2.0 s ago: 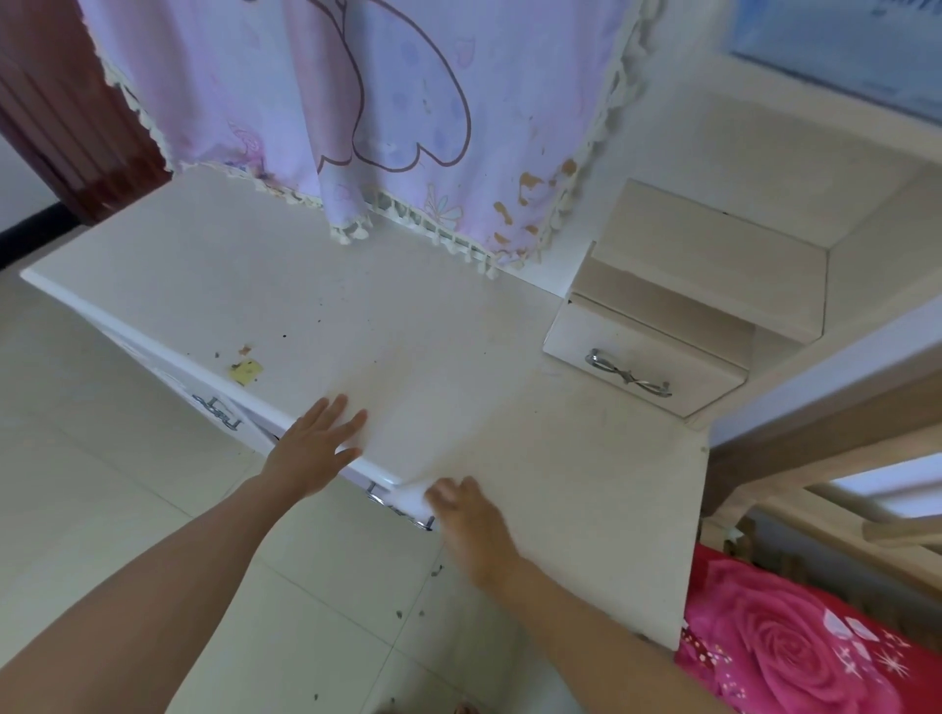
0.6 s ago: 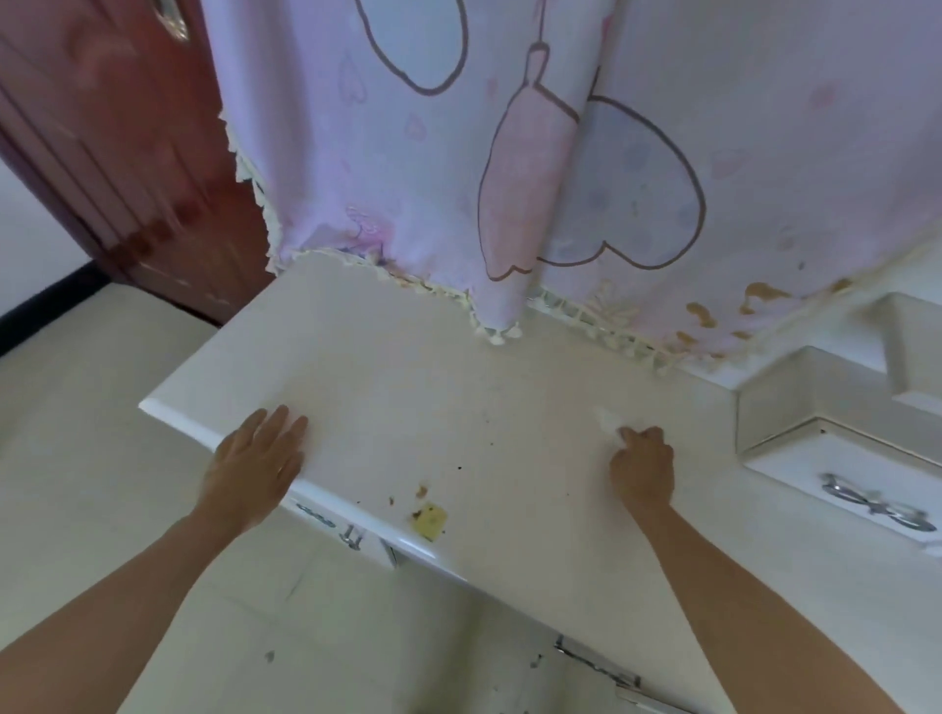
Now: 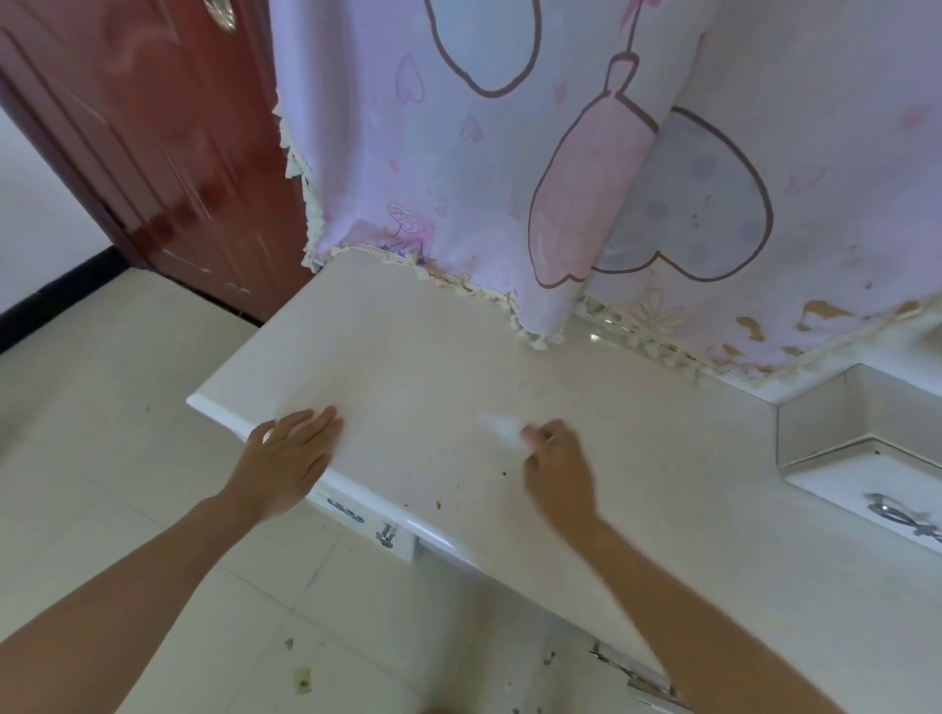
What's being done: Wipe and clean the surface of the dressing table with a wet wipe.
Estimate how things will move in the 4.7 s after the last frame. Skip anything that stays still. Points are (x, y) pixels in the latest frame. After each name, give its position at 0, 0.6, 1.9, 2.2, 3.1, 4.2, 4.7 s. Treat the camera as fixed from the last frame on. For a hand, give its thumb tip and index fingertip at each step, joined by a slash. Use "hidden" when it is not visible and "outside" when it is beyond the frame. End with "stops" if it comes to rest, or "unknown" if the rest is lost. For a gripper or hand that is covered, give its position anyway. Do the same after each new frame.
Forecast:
white wet wipe: (508, 430) (356, 571) (486, 470) (483, 477) (502, 360) (747, 598) (535, 443)
left hand: (324, 447)/(332, 429) (323, 452)/(337, 414) (327, 447)/(339, 408) (327, 450)/(341, 411) (323, 442)/(330, 447) (326, 452)/(335, 412) (330, 455)/(331, 409)
right hand: (548, 444)/(527, 421) (410, 587)/(383, 570) (540, 500)/(518, 494) (539, 499)/(515, 497) (492, 373)/(504, 360) (687, 603)/(698, 607) (508, 475)/(531, 435)

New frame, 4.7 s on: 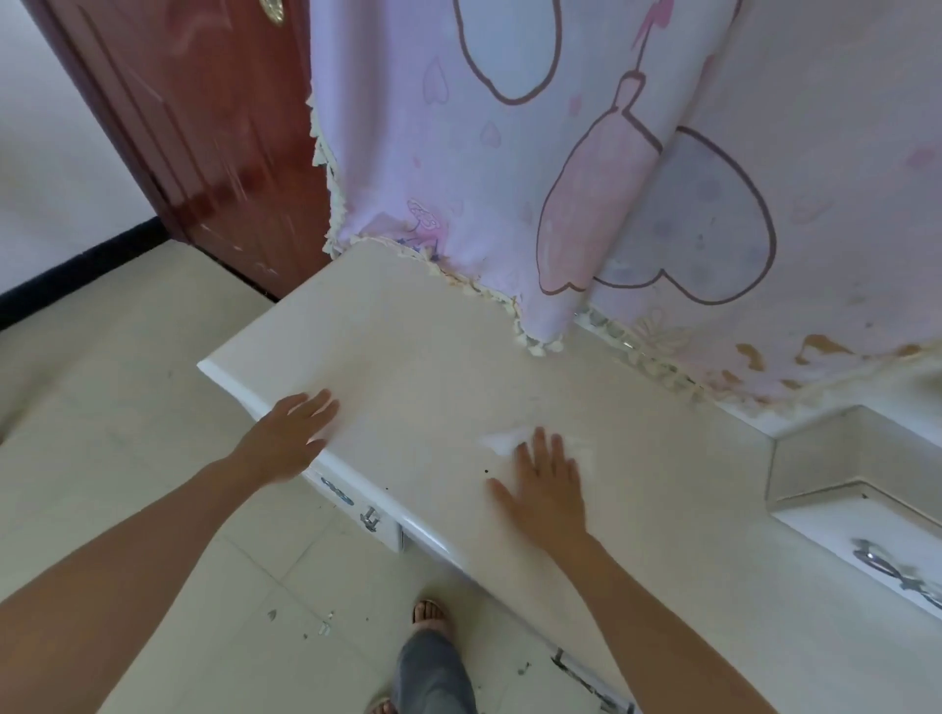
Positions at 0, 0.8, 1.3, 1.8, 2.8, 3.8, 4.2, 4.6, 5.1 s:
white wet wipe: (518, 443) (430, 336) (314, 365) (348, 248) (815, 647) (913, 648) outside outside outside
left hand: (321, 432)/(328, 388) (242, 425)/(225, 386) (194, 398)/(174, 369) (190, 356)/(189, 345) (570, 464)/(564, 456) (637, 574)/(636, 539) (680, 601)/(678, 562) (720, 616)/(730, 576) (708, 632)/(693, 592)
right hand: (486, 469)/(518, 435) (418, 360)/(427, 333) (286, 418)/(291, 374) (328, 270)/(348, 246) (732, 584)/(767, 581) (816, 602)/(838, 583) (904, 666)/(926, 651) (901, 701)/(928, 689) outside

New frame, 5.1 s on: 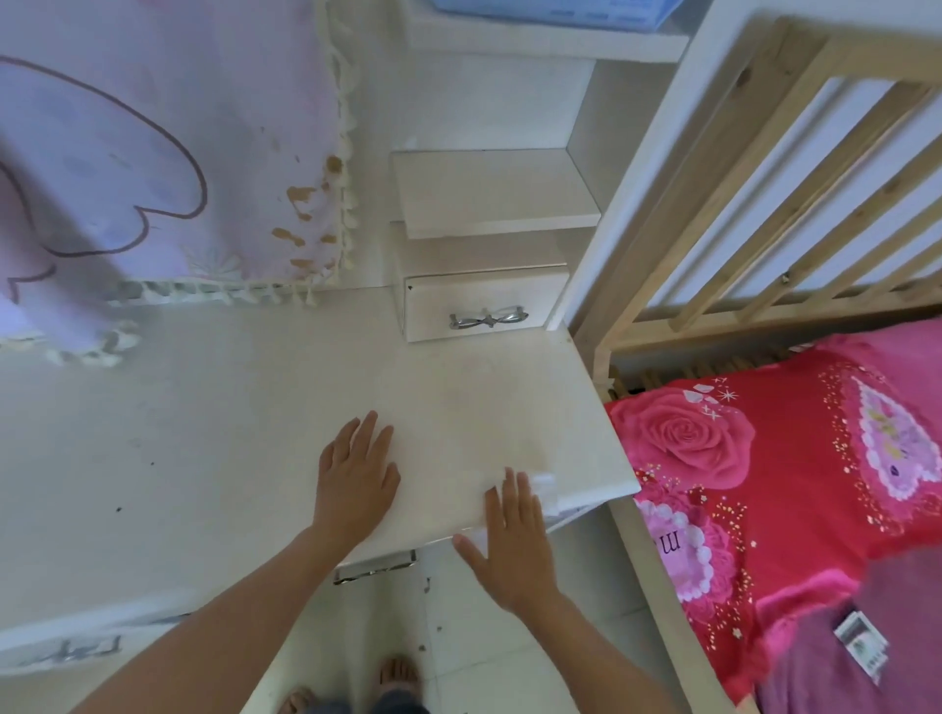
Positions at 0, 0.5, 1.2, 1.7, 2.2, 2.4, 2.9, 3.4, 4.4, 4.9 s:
white wet wipe: (530, 493) (221, 565) outside hidden hidden hidden hidden hidden hidden hidden
left hand: (388, 466)/(380, 445) (72, 634)/(50, 605) unknown
right hand: (461, 517)/(493, 498) (177, 645)/(228, 589) outside unknown

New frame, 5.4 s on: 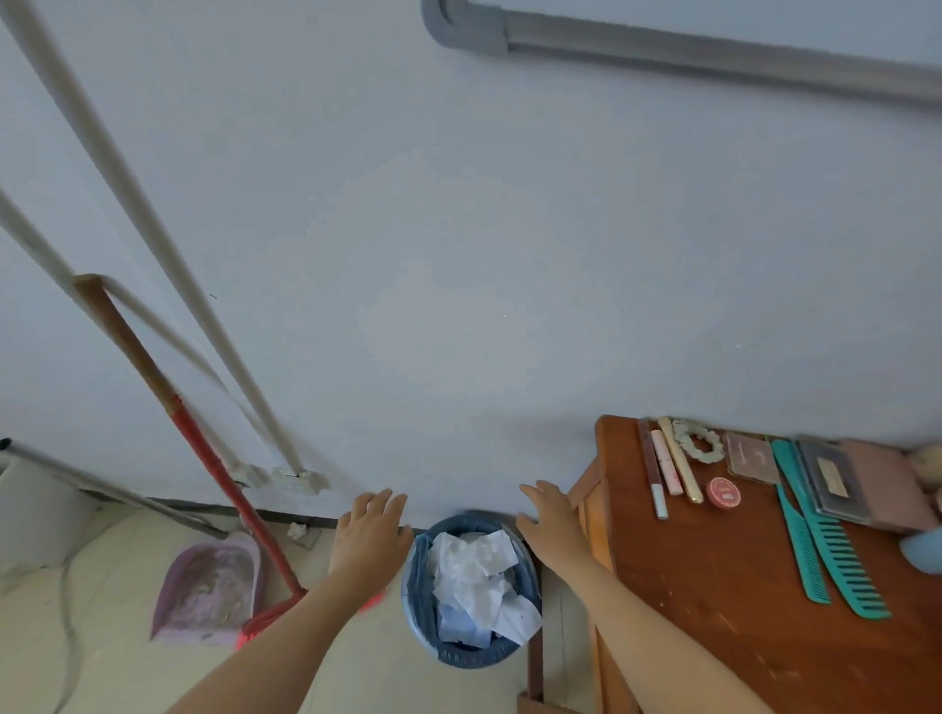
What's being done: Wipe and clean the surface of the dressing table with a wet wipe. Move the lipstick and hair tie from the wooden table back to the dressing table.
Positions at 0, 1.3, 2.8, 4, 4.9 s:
pair of brown and pink lipsticks: (659, 465) (659, 465) (659, 465) (646, 438) (670, 465)
beige lipstick and pale hair tie: (690, 449) (690, 449) (690, 449) (736, 438) (728, 451)
left hand: (407, 517)/(403, 483) (738, 652)/(732, 563) (673, 585)/(658, 580) (681, 465)/(647, 451) (675, 473)/(666, 477)
right hand: (520, 506)/(521, 476) outside (706, 494)/(705, 462) (736, 459)/(732, 425) (732, 466)/(724, 428)

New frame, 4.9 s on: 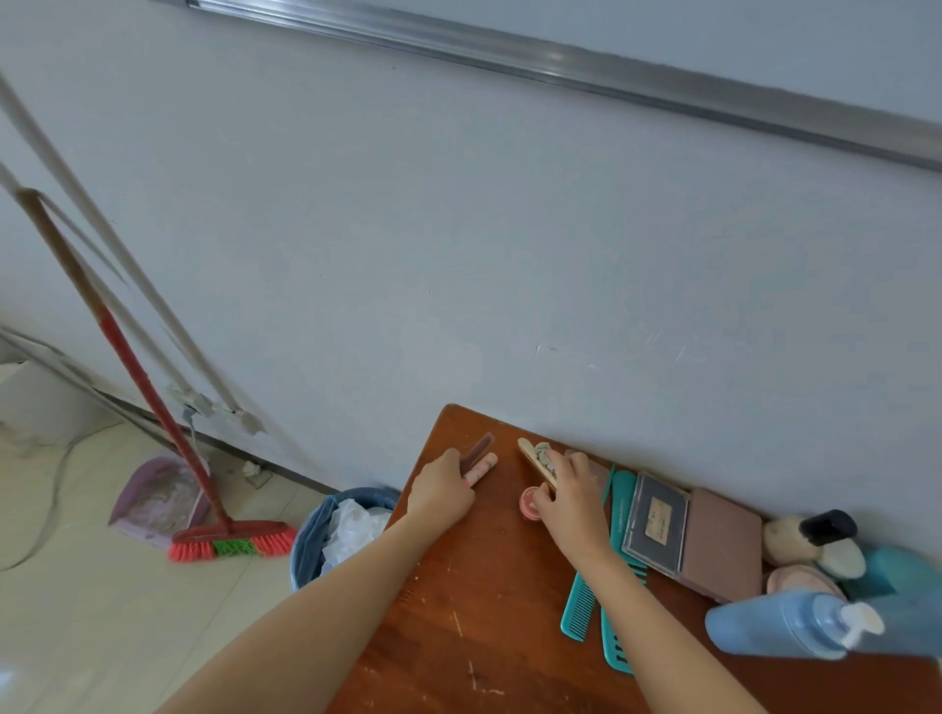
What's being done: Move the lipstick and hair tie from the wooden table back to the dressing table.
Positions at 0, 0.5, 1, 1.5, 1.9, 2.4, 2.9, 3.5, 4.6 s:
pair of brown and pink lipsticks: (477, 461) (505, 461) outside hidden hidden hidden hidden hidden hidden
beige lipstick and pale hair tie: (542, 462) (573, 483) outside hidden hidden hidden hidden hidden hidden
left hand: (475, 468)/(466, 470) (495, 478)/(491, 468) outside unknown
right hand: (537, 477)/(547, 438) (570, 504)/(582, 462) outside unknown

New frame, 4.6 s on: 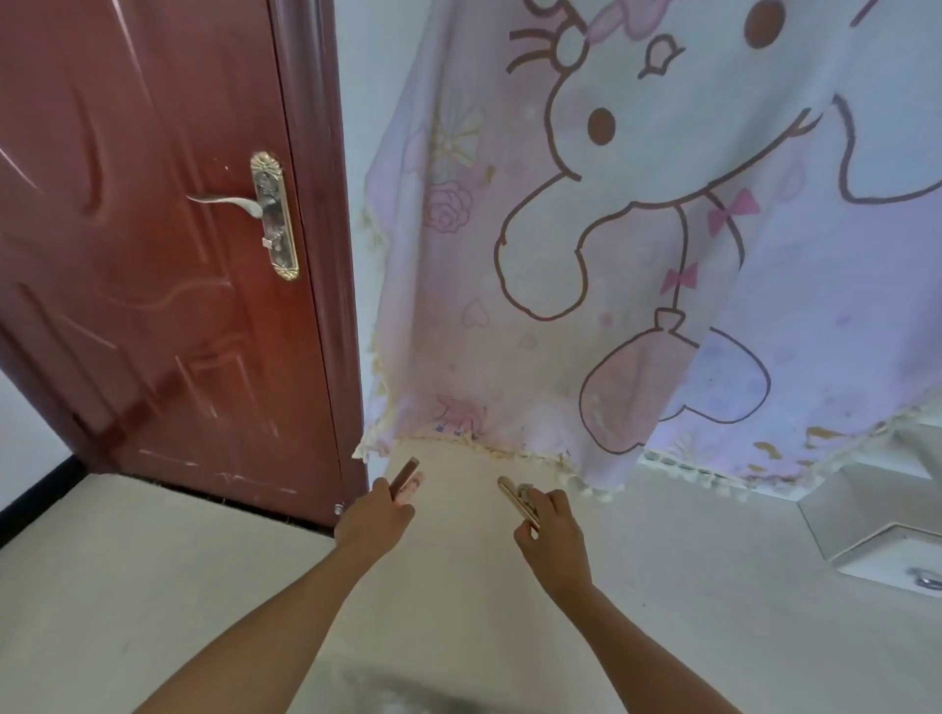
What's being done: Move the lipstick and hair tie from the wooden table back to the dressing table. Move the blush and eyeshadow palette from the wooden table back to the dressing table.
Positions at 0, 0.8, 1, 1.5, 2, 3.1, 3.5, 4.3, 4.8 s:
pair of brown and pink lipsticks: (405, 481) (432, 451) (434, 443) (434, 455) (433, 455) (432, 458) (432, 458) hidden hidden
beige lipstick and pale hair tie: (520, 502) (511, 461) (503, 459) (486, 464) (455, 449) (448, 457) (465, 460) hidden hidden
left hand: (401, 503)/(385, 500) (425, 473)/(413, 468) (435, 470)/(421, 459) (437, 481)/(426, 458) (433, 477)/(429, 458) (394, 460)/(391, 465) (206, 587)/(185, 597) unknown
right hand: (527, 523)/(521, 486) (516, 489)/(512, 462) (509, 482)/(507, 459) (487, 482)/(491, 460) (456, 469)/(467, 444) (448, 454)/(446, 441) (317, 530)/(322, 529) unknown

